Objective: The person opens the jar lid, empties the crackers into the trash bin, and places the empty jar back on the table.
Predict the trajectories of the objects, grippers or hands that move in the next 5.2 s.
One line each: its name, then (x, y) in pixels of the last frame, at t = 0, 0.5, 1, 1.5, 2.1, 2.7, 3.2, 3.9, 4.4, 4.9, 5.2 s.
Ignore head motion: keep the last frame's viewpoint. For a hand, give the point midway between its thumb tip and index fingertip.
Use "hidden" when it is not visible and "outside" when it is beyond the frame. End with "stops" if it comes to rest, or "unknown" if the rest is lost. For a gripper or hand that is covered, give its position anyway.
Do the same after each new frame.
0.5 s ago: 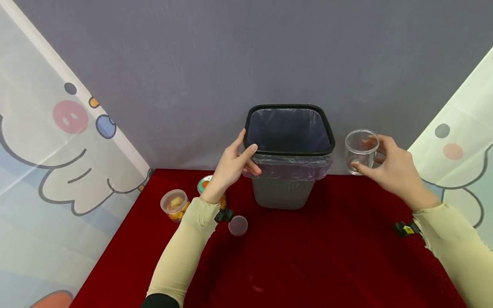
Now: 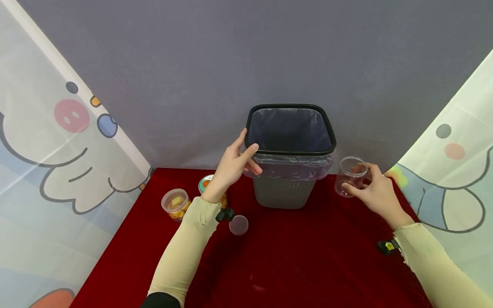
tall narrow clear plastic jar: (350, 176) (339, 188) stops
wide clear jar of smiley crackers: (222, 198) (222, 198) (222, 198) (222, 198) (222, 198) (222, 198) (222, 198) (218, 193) (226, 196) (249, 211) (266, 225)
round lid with orange fruit label: (207, 183) (207, 183) (207, 183) (207, 183) (207, 183) (207, 183) (207, 183) (213, 183) (224, 186) (248, 201) (266, 216)
left hand: (250, 135) (250, 135) (250, 135) (248, 136) (234, 159) (213, 173) (210, 177) (213, 194) (221, 197) (247, 213) (265, 228)
right hand: (357, 177) (347, 188) (342, 198) (342, 200) (347, 204) (347, 218) (336, 227) (324, 232) (311, 235) (305, 233) (302, 231)

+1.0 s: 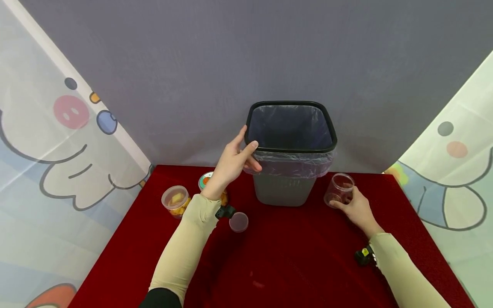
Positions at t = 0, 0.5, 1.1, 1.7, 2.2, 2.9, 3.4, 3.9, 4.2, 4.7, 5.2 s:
wide clear jar of smiley crackers: (223, 197) (223, 197) (223, 197) (223, 197) (223, 197) (218, 191) (226, 194) (249, 210) (266, 223) (281, 238) (284, 241)
round lid with orange fruit label: (207, 181) (207, 181) (207, 181) (207, 181) (207, 181) (213, 181) (224, 184) (248, 200) (267, 214) (282, 229) (287, 232)
left hand: (250, 133) (248, 134) (234, 156) (214, 170) (210, 174) (213, 191) (221, 194) (247, 211) (265, 225) (283, 242) (286, 246)
right hand: (343, 196) (342, 198) (347, 202) (347, 215) (336, 225) (324, 229) (311, 233) (305, 231) (302, 229) (291, 235) (283, 241)

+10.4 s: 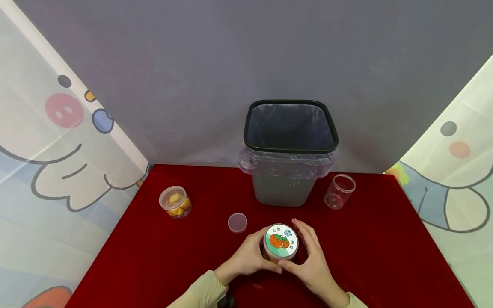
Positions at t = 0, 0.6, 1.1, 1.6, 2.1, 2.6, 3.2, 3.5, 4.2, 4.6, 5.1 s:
left hand: (283, 253) (283, 253) (282, 254) (281, 255) (280, 255) (282, 256) (285, 249) (285, 253) (283, 265) (284, 261) (284, 253)
right hand: (288, 245) (281, 246) (281, 246) (281, 247) (283, 246) (289, 247) (281, 244) (281, 245) (281, 255) (287, 253) (289, 248)

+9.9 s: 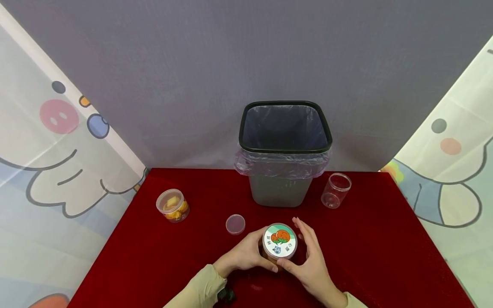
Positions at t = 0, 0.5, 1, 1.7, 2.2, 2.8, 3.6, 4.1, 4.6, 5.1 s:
round lid with orange fruit label: (280, 240) (279, 241) (280, 241) (288, 232) (308, 222) (335, 219) (338, 227) stops
right hand: (287, 243) (281, 246) (281, 244) (291, 236) (312, 226) (337, 223) (342, 228) (345, 225) (345, 215) (347, 189)

